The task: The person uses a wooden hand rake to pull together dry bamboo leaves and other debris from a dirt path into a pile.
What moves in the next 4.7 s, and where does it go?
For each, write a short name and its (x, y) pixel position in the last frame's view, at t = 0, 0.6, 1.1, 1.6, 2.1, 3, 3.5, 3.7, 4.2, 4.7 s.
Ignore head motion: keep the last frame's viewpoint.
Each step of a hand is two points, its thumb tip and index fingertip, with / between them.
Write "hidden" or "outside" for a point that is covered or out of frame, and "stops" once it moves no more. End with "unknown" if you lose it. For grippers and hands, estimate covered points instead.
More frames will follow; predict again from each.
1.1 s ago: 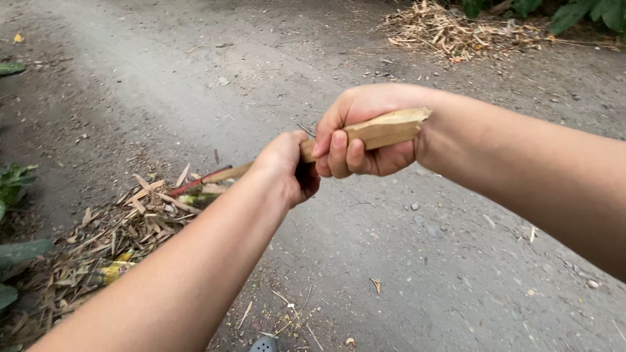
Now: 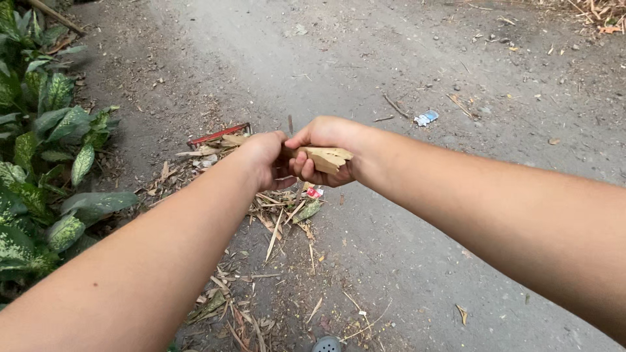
wooden-handled rake with red head: (269, 149) (304, 210) (371, 277) (367, 210) (329, 108) (339, 172) (361, 258) (378, 279) (366, 181) (366, 168)
pile of dry bamboo leaves and debris: (259, 205) (163, 263) outside (187, 349) (187, 349) (187, 349) (194, 341) outside (194, 280) (194, 280)
left hand: (285, 137)/(296, 150) (328, 195)/(341, 217) (390, 230)/(396, 236) (385, 178)/(391, 183) (354, 102)/(359, 108) (372, 165)/(382, 177) (391, 219)/(401, 228) (404, 226)/(410, 237) (389, 154)/(395, 164) (394, 158)/(401, 170)
right hand: (286, 145)/(292, 155) (331, 221)/(341, 231) (432, 314)/(449, 322) (413, 239)/(435, 244) (346, 119)/(357, 120) (376, 199)/(386, 196) (409, 302)/(432, 304) (443, 334)/(469, 342) (403, 208)/(421, 211) (392, 188)/(406, 190)

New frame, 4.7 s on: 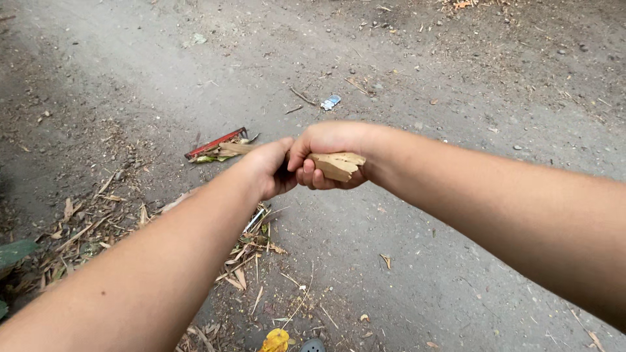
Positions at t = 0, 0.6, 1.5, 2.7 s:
wooden-handled rake with red head: (270, 154) (297, 249) (232, 251) (166, 171)
pile of dry bamboo leaves and debris: (147, 235) (114, 297) (212, 266) (212, 266)
left hand: (297, 142)/(306, 152) (308, 208)/(330, 219) (239, 196)/(264, 201) (195, 166)/(212, 175)
right hand: (290, 167)/(301, 166) (320, 281)/(335, 280) (271, 298)/(293, 294) (190, 178)/(196, 184)

